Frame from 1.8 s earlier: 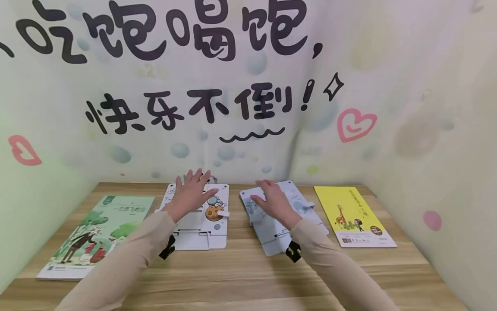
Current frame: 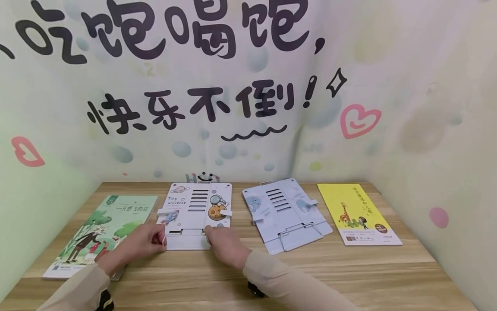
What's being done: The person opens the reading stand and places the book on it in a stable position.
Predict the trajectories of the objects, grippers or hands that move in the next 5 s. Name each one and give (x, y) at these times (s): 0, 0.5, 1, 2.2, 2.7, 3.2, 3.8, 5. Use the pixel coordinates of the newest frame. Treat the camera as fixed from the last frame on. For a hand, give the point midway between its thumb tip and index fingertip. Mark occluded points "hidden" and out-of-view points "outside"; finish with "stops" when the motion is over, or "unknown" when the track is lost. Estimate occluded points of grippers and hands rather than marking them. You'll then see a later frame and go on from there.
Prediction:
left hand: (165, 245) (165, 247) (166, 247) (166, 203) (165, 202) (165, 202) (165, 201) (162, 197)
right hand: (210, 241) (211, 243) (212, 247) (232, 207) (229, 208) (229, 207) (229, 206) (229, 201)

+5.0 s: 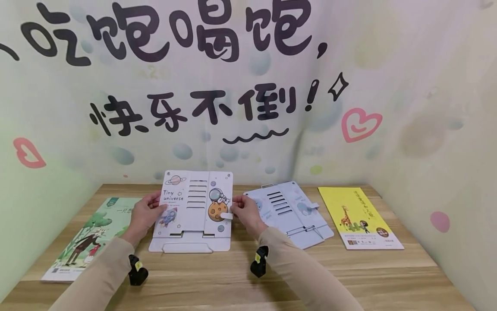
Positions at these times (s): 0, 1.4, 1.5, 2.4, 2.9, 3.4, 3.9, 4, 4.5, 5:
white astronaut-print reading stand: (196, 208) (192, 209) (192, 209) (193, 210) (191, 212) (187, 225) (186, 235) (186, 235) (185, 238) (183, 240)
left hand: (163, 199) (155, 198) (153, 192) (213, 172) (213, 175) (209, 189) (204, 205) (203, 206) (201, 209) (195, 211)
right hand: (230, 204) (230, 207) (230, 207) (230, 208) (236, 203) (238, 207) (236, 208) (237, 209) (243, 211) (243, 210)

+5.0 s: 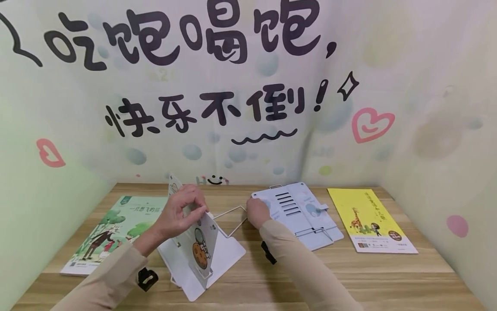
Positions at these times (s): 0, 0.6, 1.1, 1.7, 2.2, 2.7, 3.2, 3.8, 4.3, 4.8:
white astronaut-print reading stand: (192, 238) (190, 240) (198, 240) (202, 239) (203, 239) (205, 239) (208, 239) (209, 238) (209, 238) (211, 230)
left hand: (204, 210) (200, 211) (205, 208) (210, 211) (213, 211) (217, 211) (224, 211) (230, 212) (230, 208) (207, 177)
right hand: (251, 210) (246, 210) (254, 212) (234, 229) (233, 244) (233, 247) (233, 248) (233, 248) (233, 248) (209, 264)

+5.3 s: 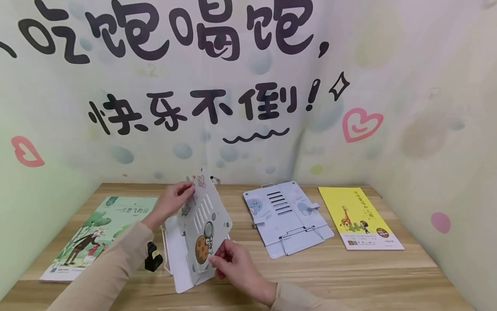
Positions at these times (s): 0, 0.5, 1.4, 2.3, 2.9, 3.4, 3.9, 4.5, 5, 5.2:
white astronaut-print reading stand: (201, 226) (201, 207) (194, 197) stops
green illustrated book: (104, 235) (104, 235) (104, 235) (104, 235) (106, 236) (104, 236) (104, 239) (105, 234) (108, 221) (122, 210)
left hand: (193, 185) (169, 186) (158, 188) (109, 206) (68, 230) (72, 231) (65, 232) (65, 229) (81, 214) (88, 203)
right hand: (211, 258) (234, 215) (230, 192) (181, 223) (139, 253) (131, 251) (136, 251) (136, 244) (143, 229) (154, 218)

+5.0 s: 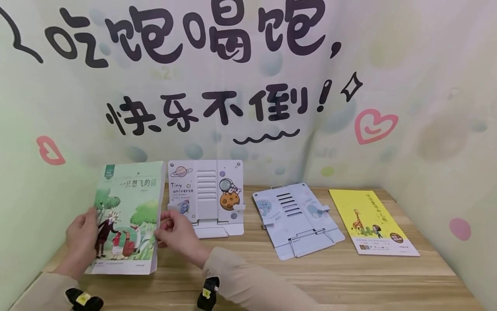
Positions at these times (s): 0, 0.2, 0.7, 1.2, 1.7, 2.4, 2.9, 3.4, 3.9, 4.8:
green illustrated book: (124, 218) (137, 207) (174, 179) (201, 165) (204, 168) (204, 181) (205, 188) stops
left hand: (98, 210) (105, 200) (143, 181) (169, 170) (175, 172) (175, 184) (176, 191) (176, 193) (175, 188) (245, 206)
right hand: (156, 227) (167, 216) (208, 188) (233, 173) (237, 176) (234, 187) (234, 195) (234, 195) (243, 191) (292, 203)

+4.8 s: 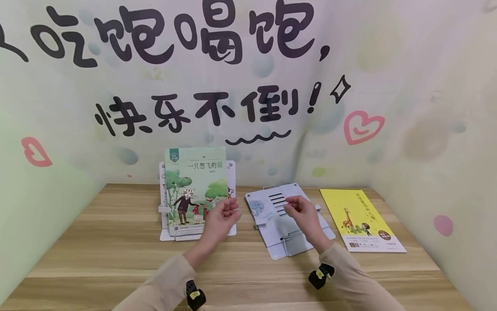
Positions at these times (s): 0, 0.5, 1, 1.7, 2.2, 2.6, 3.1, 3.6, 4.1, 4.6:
left hand: (238, 206) (266, 228) (276, 238) (286, 245) (286, 247) (286, 249) stops
right hand: (284, 203) (305, 214) (322, 220) (319, 235) (320, 235) (321, 235) (321, 235) (323, 237) stops

